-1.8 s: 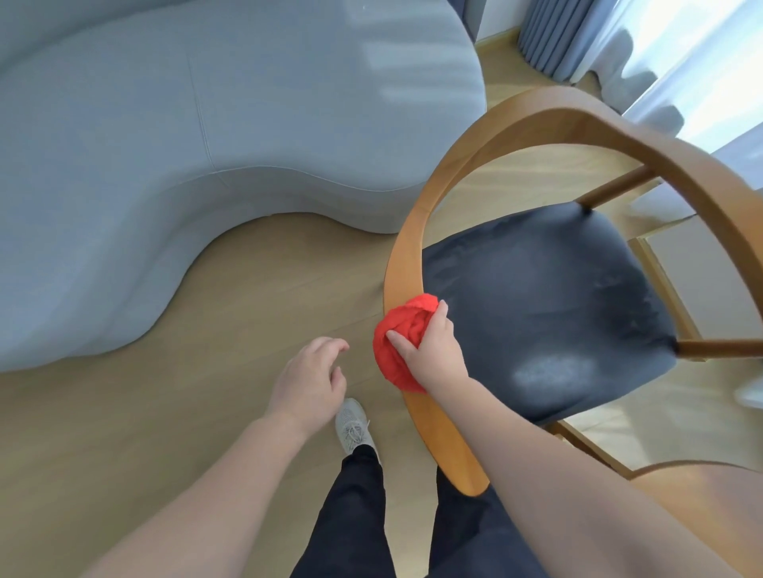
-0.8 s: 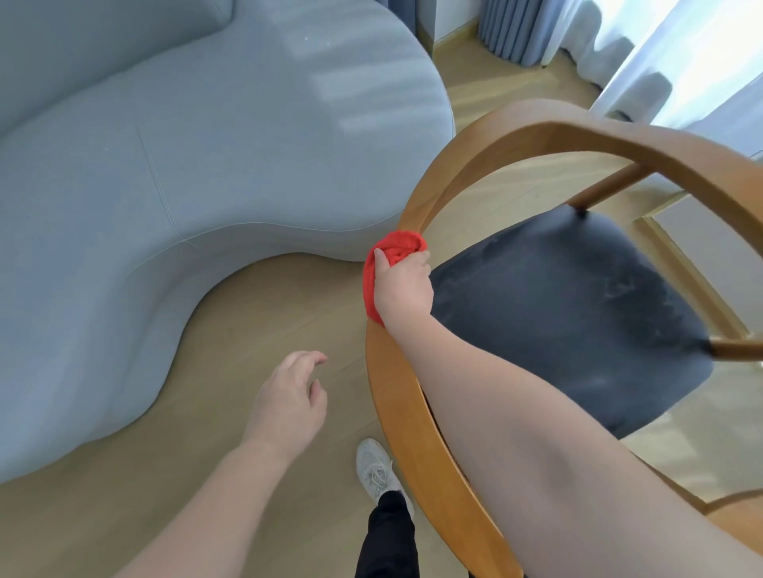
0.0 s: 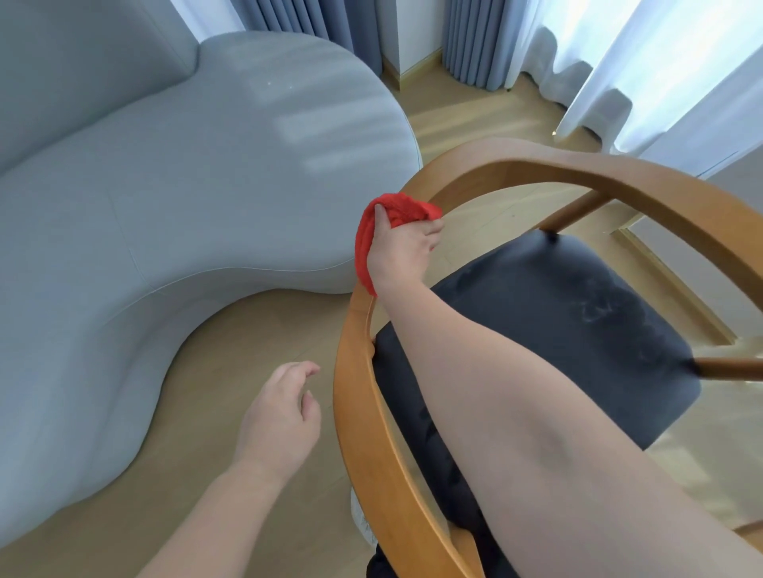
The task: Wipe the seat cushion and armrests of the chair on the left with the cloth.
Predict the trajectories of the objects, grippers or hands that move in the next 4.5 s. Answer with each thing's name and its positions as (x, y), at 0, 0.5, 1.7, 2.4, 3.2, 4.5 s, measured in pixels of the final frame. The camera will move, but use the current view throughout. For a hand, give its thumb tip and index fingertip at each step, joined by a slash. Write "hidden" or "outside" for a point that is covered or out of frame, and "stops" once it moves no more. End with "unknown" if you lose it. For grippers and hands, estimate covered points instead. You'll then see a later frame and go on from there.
red cloth: (389, 232) (448, 174) (419, 221) (513, 155) (566, 177) (671, 206)
left hand: (305, 389)/(318, 361) (359, 292)/(358, 267) (408, 191)/(405, 173) (420, 186)/(400, 176) (426, 194)/(399, 172) (514, 328)/(541, 301)
right hand: (378, 202)/(446, 220) (452, 135)/(497, 186) (423, 209)/(426, 201) (524, 145)/(561, 161) (557, 174)/(568, 135) (648, 209)/(687, 158)

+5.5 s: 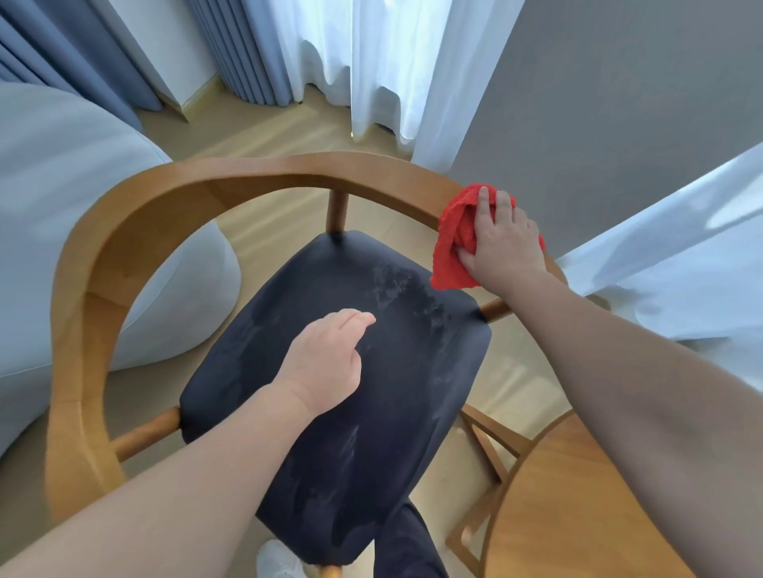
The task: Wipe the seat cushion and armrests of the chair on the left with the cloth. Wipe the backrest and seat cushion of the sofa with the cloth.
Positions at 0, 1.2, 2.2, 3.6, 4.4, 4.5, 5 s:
red cloth: (475, 235) (503, 350) hidden hidden hidden hidden hidden
left hand: (344, 353)/(366, 324) (287, 390)/(307, 337) unknown
right hand: (460, 242)/(487, 190) (523, 325)/(516, 328) unknown

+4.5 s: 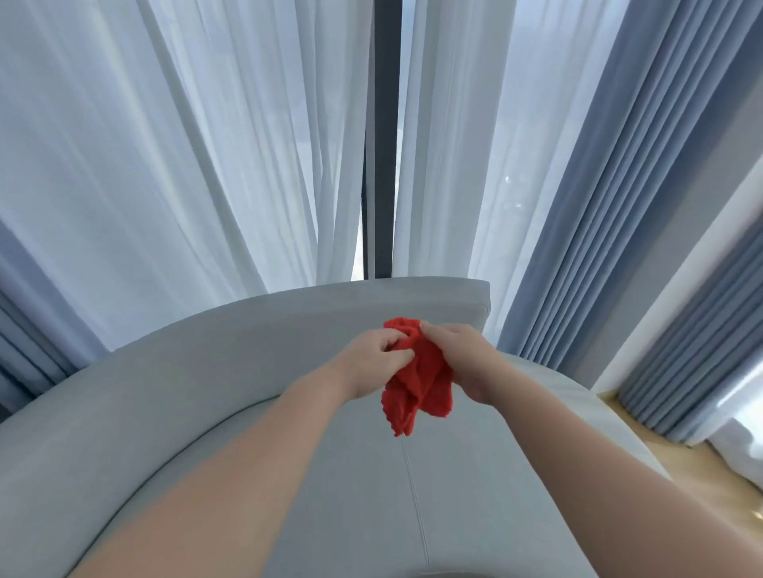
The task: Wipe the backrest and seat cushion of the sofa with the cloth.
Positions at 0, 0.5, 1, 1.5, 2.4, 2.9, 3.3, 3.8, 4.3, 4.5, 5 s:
red cloth: (416, 374) (452, 337) (485, 271) (466, 283) (468, 285) (439, 286) (412, 285) (393, 286) (371, 286) stops
left hand: (409, 353)/(412, 363) (417, 329)/(433, 327) (412, 302)/(415, 298) (398, 308)/(401, 306) (367, 326)/(371, 322) (356, 332)/(360, 328) (339, 337)/(344, 333) (314, 346)/(319, 341) (282, 334)/(273, 318) (277, 320)/(259, 298) (271, 319)/(254, 298)
right hand: (417, 325)/(412, 348) (466, 326)/(462, 323) (494, 267)/(489, 264) (464, 278)/(468, 275) (454, 284)/(457, 276) (420, 285)/(420, 278) (391, 284)/(390, 277) (372, 287)/(373, 279) (350, 288)/(351, 281) (351, 288)/(353, 282) (348, 289)/(355, 276)

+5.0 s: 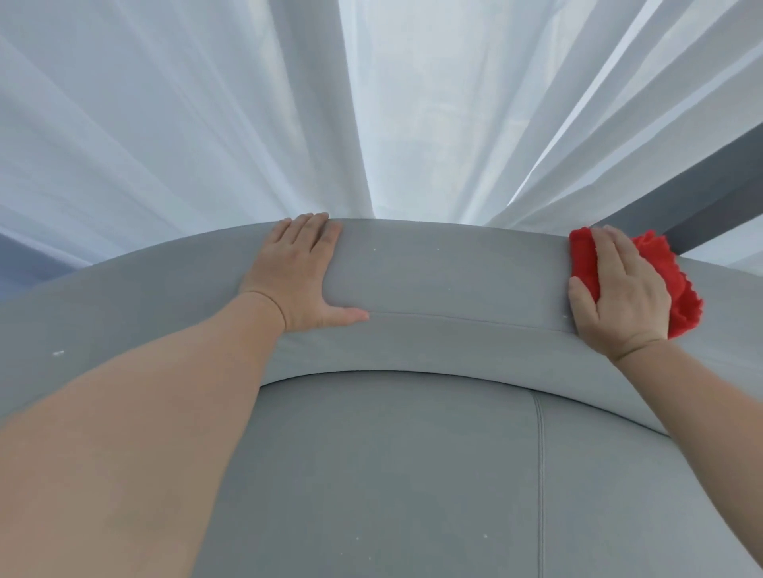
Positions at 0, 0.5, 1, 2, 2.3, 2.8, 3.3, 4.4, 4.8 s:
red cloth: (639, 280) (624, 282) (549, 268) (462, 255) (419, 255) (343, 251) (264, 257) (161, 277) (114, 296)
left hand: (367, 312)/(332, 221) (365, 312)/(330, 225) (348, 313)/(316, 220) (64, 391)/outside (71, 390)/(2, 322) (71, 389)/(9, 323) (65, 386)/(8, 323) (24, 404)/outside outside
right hand: (575, 274)/(598, 231) (578, 262)/(574, 246) (499, 252)/(508, 228) (409, 240)/(428, 218) (367, 241)/(385, 223) (289, 242)/(311, 221) (203, 259)/(228, 244) (109, 296)/(139, 251) (54, 316)/(89, 267)

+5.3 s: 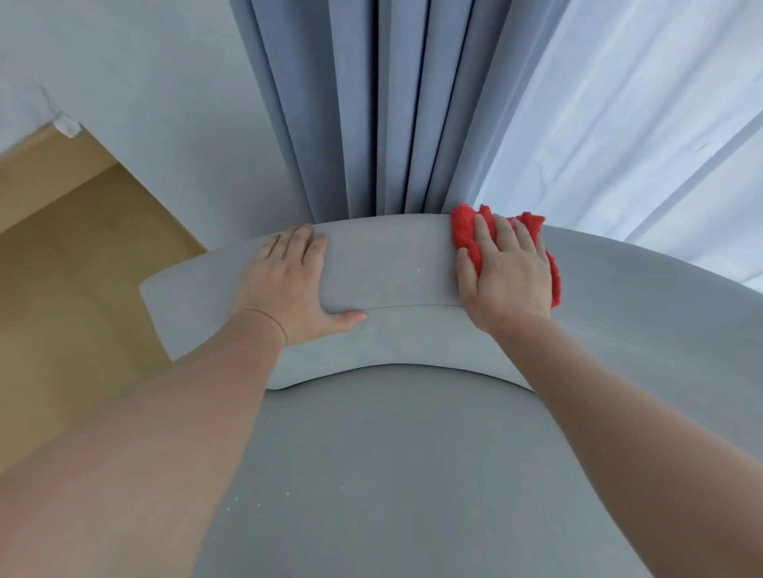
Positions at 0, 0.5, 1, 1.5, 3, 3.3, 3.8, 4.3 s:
red cloth: (504, 251) (468, 249) (479, 247) (429, 247) (260, 283) (172, 307) outside (105, 362)
left hand: (364, 312)/(316, 232) (303, 312)/(250, 234) (217, 297)/(201, 269) (216, 300)/(207, 273) (108, 378)/(120, 353) (52, 406)/(78, 377) outside outside
right hand: (465, 247)/(481, 216) (433, 246)/(451, 214) (447, 245)/(463, 212) (389, 241)/(412, 214) (213, 287)/(249, 250) (127, 320)/(161, 281) outside (96, 397)/(66, 356)

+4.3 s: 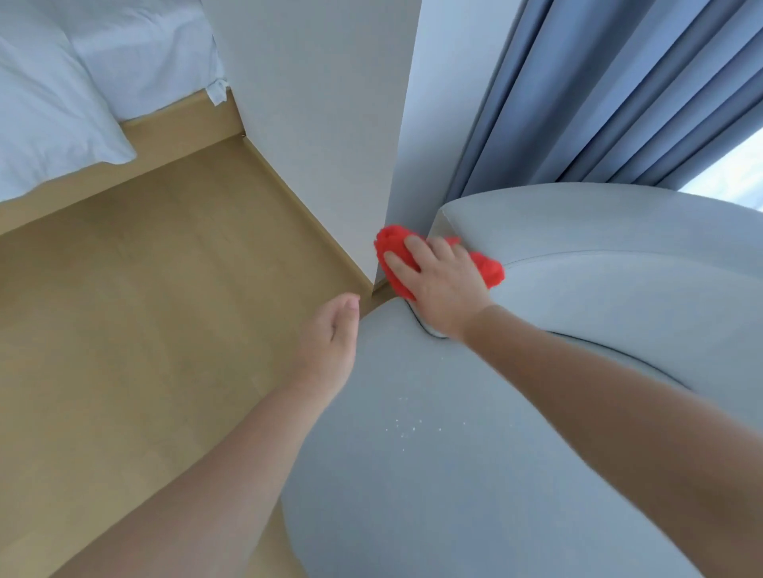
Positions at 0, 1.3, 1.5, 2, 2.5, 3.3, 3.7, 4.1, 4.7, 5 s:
red cloth: (432, 262) (451, 300) (468, 283) (568, 328) (725, 523) outside outside outside outside outside
left hand: (356, 298)/(364, 309) (380, 336)/(382, 324) (390, 322)/(393, 308) (458, 339)/(462, 321) (632, 453)/(633, 434) outside outside outside outside outside
right hand: (414, 291)/(397, 254) (440, 326)/(431, 300) (460, 314)/(443, 287) (584, 350)/(567, 303) (737, 537)/(720, 481) outside outside outside outside outside

